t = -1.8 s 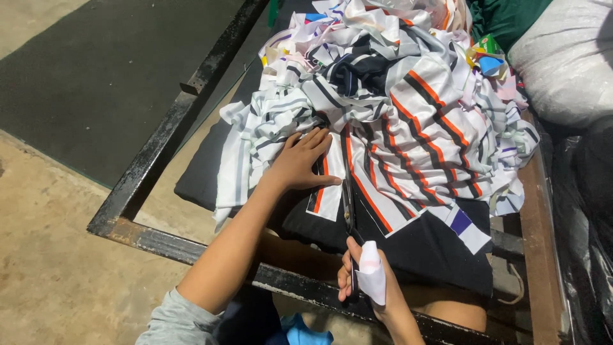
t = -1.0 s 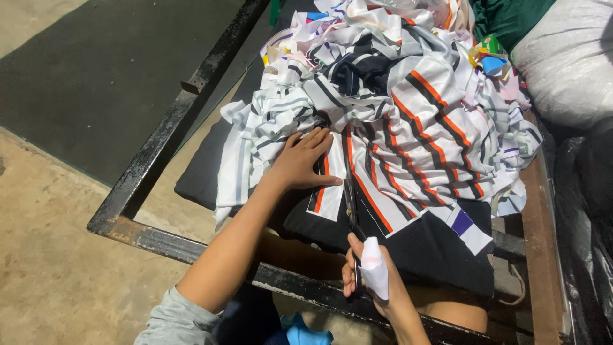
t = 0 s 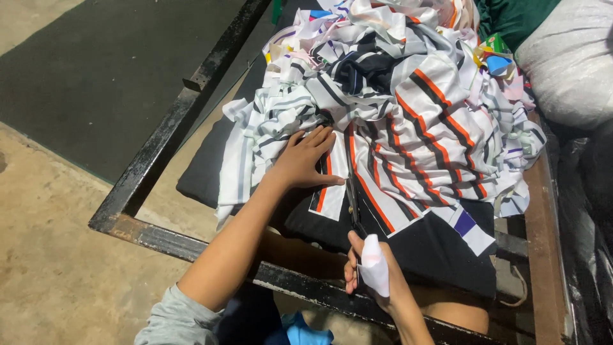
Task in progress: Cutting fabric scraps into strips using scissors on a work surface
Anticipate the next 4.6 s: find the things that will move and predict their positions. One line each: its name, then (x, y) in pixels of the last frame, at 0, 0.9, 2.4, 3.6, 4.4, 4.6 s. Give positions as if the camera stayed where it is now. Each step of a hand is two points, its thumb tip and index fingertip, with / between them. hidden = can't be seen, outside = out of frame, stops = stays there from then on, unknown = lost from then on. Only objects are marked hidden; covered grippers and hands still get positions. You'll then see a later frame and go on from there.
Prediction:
large black scissors: (352, 216) (352, 213) (350, 206) (347, 198) (347, 193) (347, 189)
right hand: (348, 232)/(354, 266) (344, 228)/(353, 261) (348, 218)/(350, 250) (342, 208)/(345, 242) (339, 201)/(343, 235) (340, 195)/(342, 230)

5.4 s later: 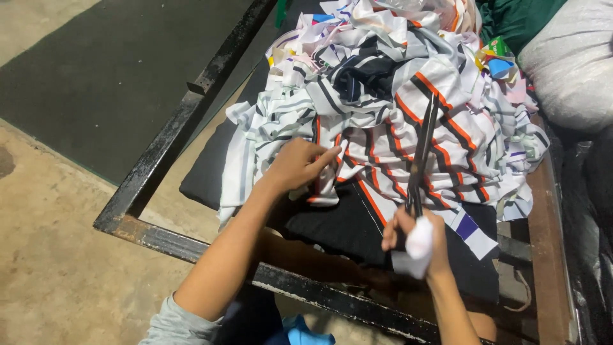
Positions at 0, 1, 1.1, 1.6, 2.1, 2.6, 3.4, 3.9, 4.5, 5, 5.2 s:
large black scissors: (419, 168) (454, 207) (425, 233) (384, 244) (386, 242) (388, 244) (382, 241) (383, 241) (382, 240) (381, 239) (379, 234)
left hand: (336, 154)/(327, 170) (352, 188)/(347, 145) (354, 189)/(350, 143) (356, 210)/(357, 146) (358, 213)/(356, 145) (357, 200)/(367, 177) (360, 200)/(367, 175) stops
right hand: (396, 207)/(394, 225) (441, 246)/(443, 256) (454, 266)/(437, 289) (411, 273)/(412, 301) (413, 276)/(416, 299) (403, 276)/(411, 298) (391, 270)/(406, 298) (392, 269)/(402, 298) (388, 274)/(414, 287) (382, 270)/(412, 304) (380, 264)/(407, 297)

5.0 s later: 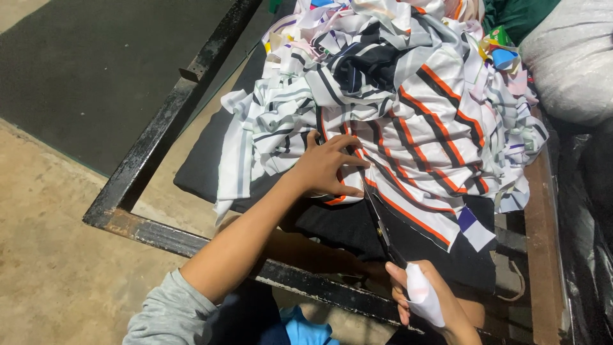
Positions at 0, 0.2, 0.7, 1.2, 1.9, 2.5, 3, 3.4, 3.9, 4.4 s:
large black scissors: (381, 233) (380, 228) (381, 229) (383, 234) (379, 229) (380, 225) (380, 220) (393, 242) (426, 155) (435, 140)
left hand: (362, 196)/(367, 167) (362, 196)/(367, 167) (362, 196)/(368, 165) (360, 196)/(368, 165) (361, 198)/(368, 165) (361, 199)/(368, 165) (360, 201)/(368, 166) (347, 202)/(365, 147) (368, 205)/(369, 158) (345, 161)/(326, 121)
right hand: (383, 264)/(412, 298) (380, 258)/(407, 291) (386, 261)/(405, 293) (371, 275)/(410, 301) (364, 269)/(406, 293) (364, 265)/(406, 288) (365, 262)/(402, 288) (389, 289)/(432, 299) (396, 192)/(398, 201) (411, 173)/(411, 180)

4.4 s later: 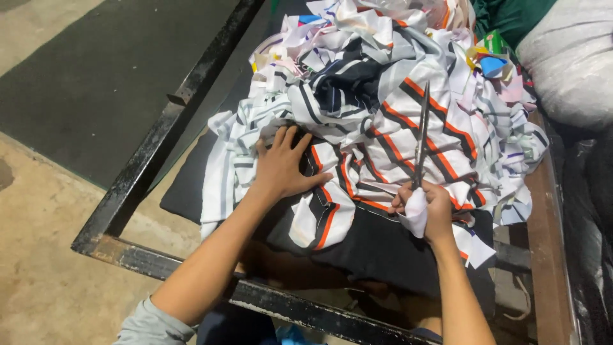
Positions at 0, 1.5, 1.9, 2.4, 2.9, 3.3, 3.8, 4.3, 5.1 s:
large black scissors: (420, 153) (382, 142) (414, 152) (397, 252) (384, 250) (374, 240) (373, 241) (370, 236) (365, 235)
white fabric with orange and black stripes: (397, 165) (402, 172) (403, 173) (397, 178) stops
left hand: (329, 178)/(310, 137) (353, 208)/(344, 156) (350, 209)/(332, 148) (343, 207)/(318, 140) (342, 215)/(316, 143) stops
right hand: (398, 188)/(398, 195) (357, 178)/(357, 178) (385, 184)/(387, 183) (426, 289)/(425, 316) (397, 277)/(410, 304) (383, 275)/(408, 298) (381, 277)/(414, 288) (381, 272)/(405, 283) (367, 269)/(401, 288)

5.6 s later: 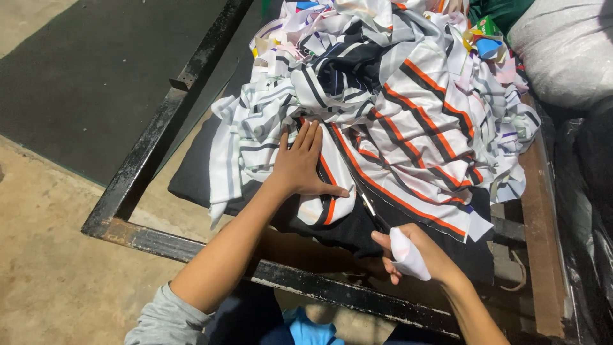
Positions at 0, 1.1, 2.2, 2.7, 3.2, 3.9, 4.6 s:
large black scissors: (369, 206) (385, 210) (375, 201) (376, 200) (373, 194) (375, 198) (370, 195)
left hand: (347, 195)/(320, 126) (352, 181)/(327, 125) (350, 187)/(318, 125) (350, 187)/(318, 125) (349, 189)/(318, 125) (353, 185)/(333, 132) (351, 188)/(320, 128)
right hand: (371, 236)/(403, 254) (406, 239)/(417, 263) (367, 243)/(408, 255) (372, 242)/(405, 255) (370, 238)/(407, 247) (384, 228)/(404, 254) (380, 223)/(398, 252)

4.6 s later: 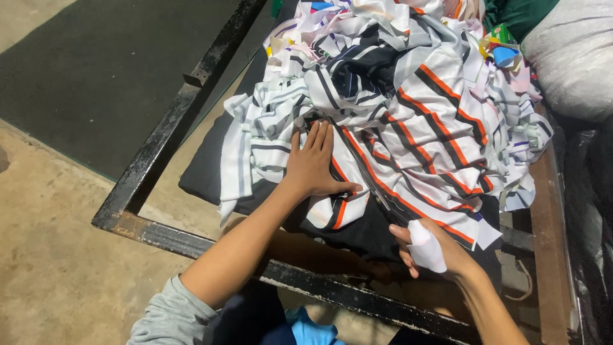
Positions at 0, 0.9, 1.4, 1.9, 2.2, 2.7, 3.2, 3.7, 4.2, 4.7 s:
large black scissors: (380, 198) (418, 252) (486, 225) (441, 161) (467, 152) (492, 155) (464, 151) (436, 148) (434, 151) (457, 151)
white fabric with orange and black stripes: (412, 158) (409, 158) (412, 176) (410, 194) (420, 187) (427, 190) (424, 190) (442, 185) (450, 190) (434, 191)
pale gray fabric strip with dark stripes: (324, 90) (324, 90) (324, 90) (324, 90) (324, 90) (324, 90) (324, 90) (324, 90) (356, 135) (371, 109)
left hand: (361, 191)/(331, 130) (346, 184)/(327, 134) (429, 207)/(416, 155) (402, 198)/(399, 161) (417, 185)/(413, 151) (372, 172)/(372, 131) (342, 175)/(348, 163) (350, 185)/(345, 145) (371, 177)/(374, 168) (370, 101)/(374, 104)
right hand: (389, 228)/(407, 257) (451, 296)/(464, 319) (478, 278)/(471, 289) (422, 195)/(416, 207) (433, 186)/(426, 195) (455, 182)/(449, 188) (429, 190)/(426, 197) (408, 177)/(412, 186) (406, 187)/(413, 193) (421, 184)/(420, 194)

